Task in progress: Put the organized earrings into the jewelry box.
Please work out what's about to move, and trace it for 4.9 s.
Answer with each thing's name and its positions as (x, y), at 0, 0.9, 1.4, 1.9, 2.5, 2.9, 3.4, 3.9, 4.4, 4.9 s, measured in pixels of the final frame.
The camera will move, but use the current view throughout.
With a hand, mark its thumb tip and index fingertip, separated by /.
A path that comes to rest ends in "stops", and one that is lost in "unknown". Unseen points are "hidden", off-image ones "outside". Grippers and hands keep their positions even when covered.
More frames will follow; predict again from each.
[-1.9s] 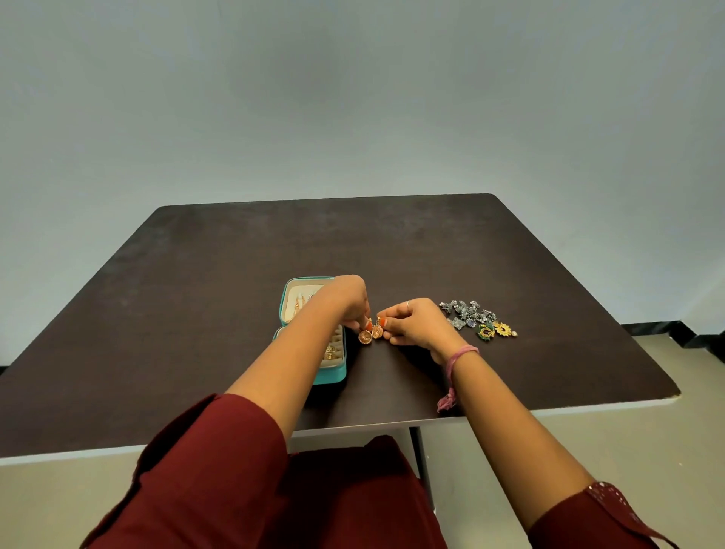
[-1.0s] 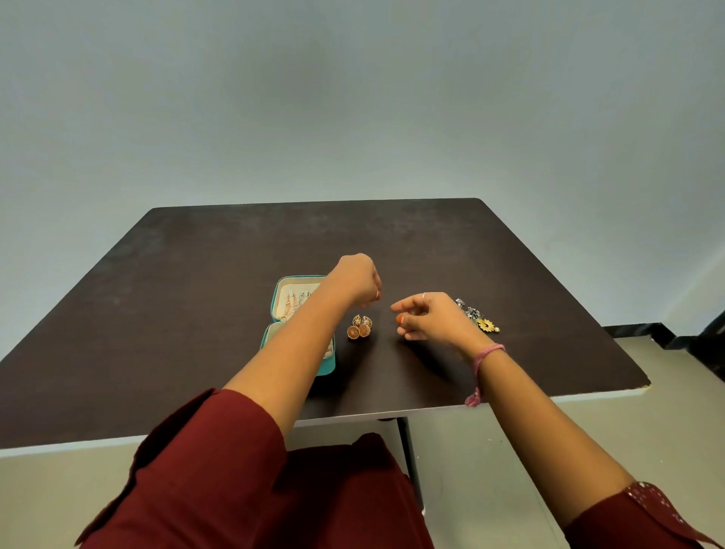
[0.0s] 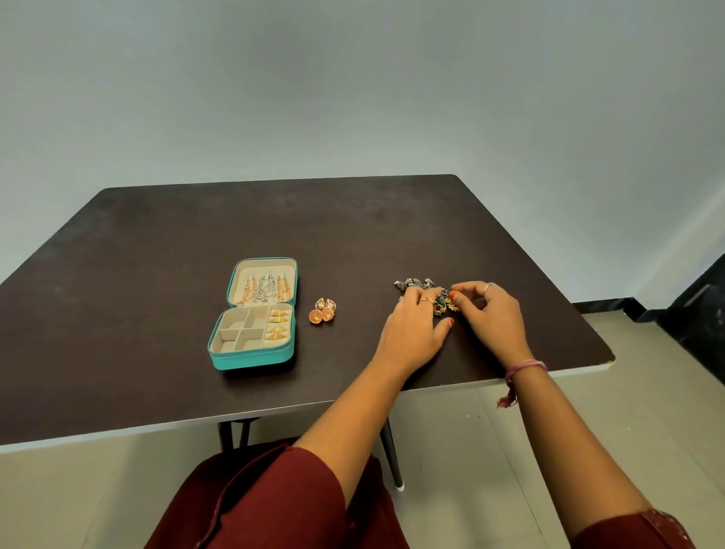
green and gold pearl earring: (439, 307) (435, 316) (422, 323) (426, 318) (432, 310) (424, 306) (428, 308) (420, 311) (410, 321) (399, 307)
green and gold pearl earring: (452, 303) (463, 302) (453, 321) (457, 316) (461, 310) (455, 312) (452, 315) (446, 315) (437, 312) (425, 299)
left hand: (451, 319)/(439, 287) (435, 319)/(436, 302) (432, 320)/(426, 318) (416, 310)/(422, 297) (430, 312)/(436, 299) (431, 308)/(434, 293) (433, 316)/(433, 296) (414, 304)/(424, 291) (417, 315)/(423, 303) (396, 300)/(407, 292)
right hand: (455, 292)/(451, 288) (476, 285)/(469, 285) (457, 301)/(453, 299) (453, 329)/(440, 323) (471, 312)/(460, 300) (461, 316)/(456, 299) (459, 308)/(448, 292) (453, 315)/(446, 296) (454, 305)/(437, 295) (438, 295)/(423, 283)

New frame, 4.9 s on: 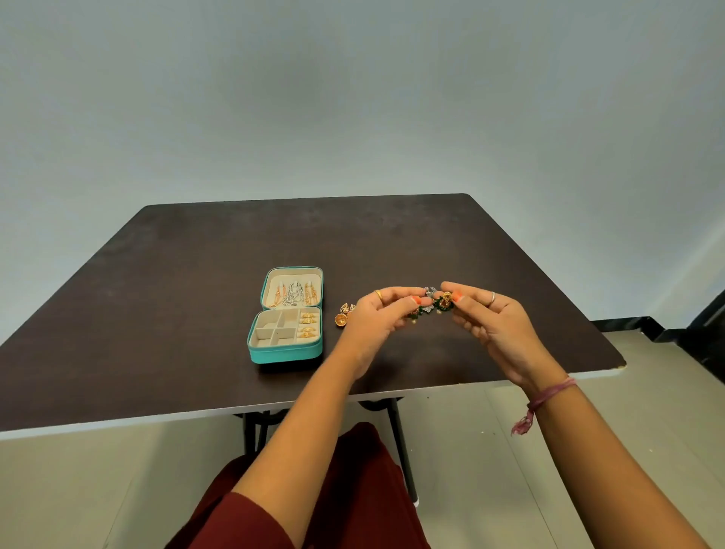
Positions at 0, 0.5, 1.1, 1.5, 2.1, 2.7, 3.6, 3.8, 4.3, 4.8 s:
green and gold pearl earring: (420, 308) (360, 319) hidden hidden (344, 348) stops
green and gold pearl earring: (444, 301) (398, 314) (369, 341) (363, 345) stops
short silver fan-shaped earring: hidden hidden (424, 306) (424, 306) (424, 306) (424, 306) (428, 301) (426, 298) (421, 292) (415, 286)
left hand: (418, 301)/(428, 294) (362, 315)/(368, 310) (356, 339)/(355, 332) (360, 338)/(350, 336) (346, 293)/(357, 293) (419, 318)/(421, 306) (435, 298)/(425, 303) (421, 286)/(418, 293) (410, 277)/(411, 287) (417, 282)/(414, 284)
right hand: (456, 297)/(442, 286) (404, 309)/(394, 296) (369, 334)/(364, 328) (362, 339)/(358, 333) (392, 317)/(390, 316) (478, 297)/(473, 296) (477, 299)/(471, 297) (471, 293)/(466, 290) (439, 291)/(417, 288) (445, 277)/(436, 278)

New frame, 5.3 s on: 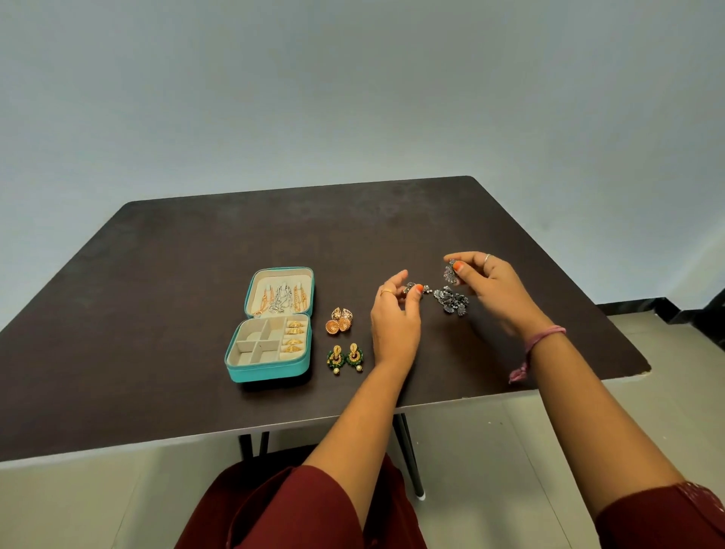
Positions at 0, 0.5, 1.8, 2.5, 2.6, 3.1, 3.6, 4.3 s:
short silver fan-shaped earring: (409, 288) (424, 293) (391, 294) (384, 300) (385, 298) (380, 301) (381, 301) (369, 285)
short silver fan-shaped earring: (451, 274) (439, 275) (428, 284) (411, 286) (410, 288) (406, 297) (411, 309) (407, 292)
left hand: (416, 286)/(407, 270) (413, 295)/(419, 287) (397, 297)/(396, 289) (413, 298)/(387, 282) (413, 297)/(387, 280) (404, 300)/(385, 284) (404, 303)/(393, 290) (369, 273)/(377, 268)
right hand: (456, 264)/(443, 259) (443, 263)/(434, 256) (431, 272)/(420, 263) (418, 279)/(408, 277) (416, 279)/(405, 280) (412, 289)/(402, 287) (417, 291)/(404, 286) (408, 277)/(403, 274)

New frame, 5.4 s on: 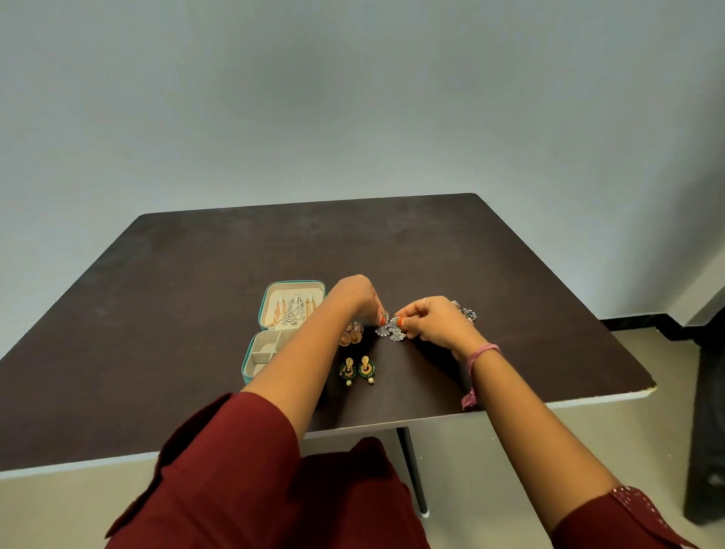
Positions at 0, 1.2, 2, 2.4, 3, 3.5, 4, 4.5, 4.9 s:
dark silver chain drop earring: hidden hidden (454, 310) (454, 313) (454, 317) (454, 321) (455, 330) (447, 309) (440, 279)
dark silver chain drop earring: hidden (467, 319) (470, 316) (489, 323) (503, 322) (495, 329) (496, 333) (496, 305) (482, 286)
left hand: (383, 306)/(379, 301) (442, 317)/(453, 306) (451, 330)/(461, 316) (447, 329)/(459, 312) (432, 325)/(451, 300) (454, 323)/(454, 300) (454, 312)/(463, 305) (463, 283)/(470, 275) (451, 251)/(460, 241)
right hand: (400, 322)/(396, 322) (477, 316)/(476, 314) (482, 323)/(482, 321) (500, 314)/(501, 306) (511, 307)/(512, 295) (504, 311)/(500, 301) (502, 310)/(499, 299) (500, 280)/(491, 269) (504, 243)/(476, 254)

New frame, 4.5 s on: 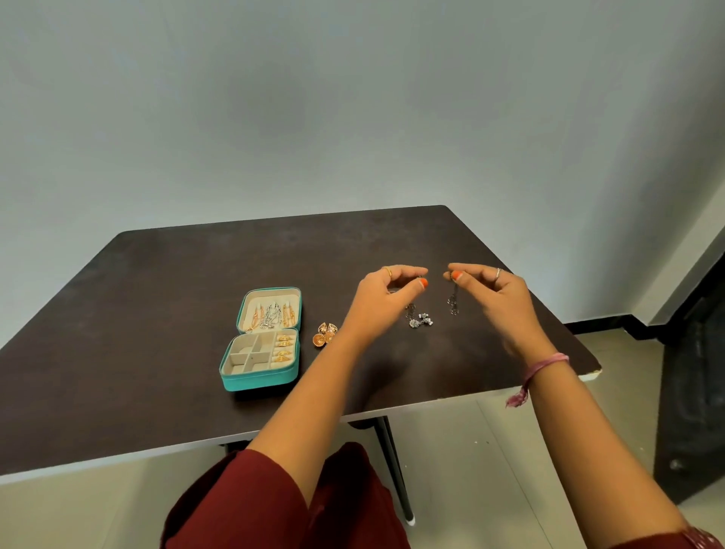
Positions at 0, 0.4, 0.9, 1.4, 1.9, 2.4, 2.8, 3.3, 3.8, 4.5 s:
dark silver chain drop earring: (410, 303) (399, 275) (391, 267) (379, 291) (376, 332) (367, 360) stops
dark silver chain drop earring: (453, 298) (437, 279) (420, 269) (402, 288) (390, 327) (380, 358) (379, 364) stops
left hand: (423, 279)/(429, 272) (408, 248)/(415, 240) (381, 254)/(406, 237) (383, 268)/(388, 259) (378, 313)/(382, 306) (370, 343)/(373, 339) (367, 347)/(370, 346) (361, 346)/(367, 352) (364, 318)/(372, 318) (394, 308)/(396, 308)
right hand: (455, 275)/(448, 266) (453, 240)/(432, 252) (461, 221)/(416, 242) (431, 241)/(400, 259) (413, 283)/(389, 296) (394, 319)/(374, 327) (387, 334)/(370, 342) (389, 332)/(372, 346) (407, 321)/(390, 326) (415, 316)/(415, 320)

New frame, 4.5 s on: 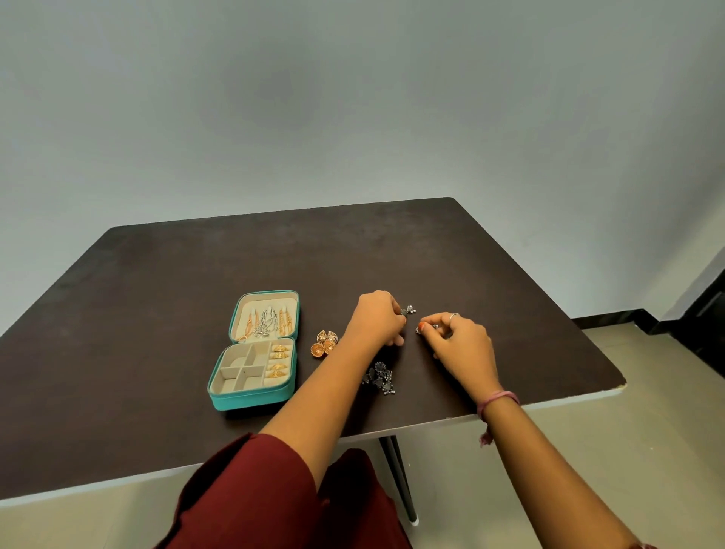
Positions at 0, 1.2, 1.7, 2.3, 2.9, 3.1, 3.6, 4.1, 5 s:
silver dangling bell earring: (407, 310) (412, 298) (411, 296) (408, 295) (410, 298) (403, 303) (405, 299) (406, 297) (410, 327)
silver dangling bell earring: (431, 328) (435, 331) (447, 333) (447, 312) (425, 326) (421, 318) (440, 300) (435, 298) (430, 324)
left hand: (399, 315)/(401, 314) (406, 277)/(405, 278) (410, 274)/(414, 277) (415, 275)/(427, 266) (404, 280)/(425, 272) (407, 273)/(424, 269) (402, 262)/(417, 258) (386, 282)/(417, 264) (391, 310)/(420, 303)
right hand: (422, 324)/(422, 327) (455, 309)/(445, 310) (452, 312)/(442, 308) (450, 286)/(445, 272) (424, 295)/(414, 278) (428, 292)/(419, 278) (462, 260)/(435, 260) (483, 250)/(429, 265) (468, 282)/(427, 291)

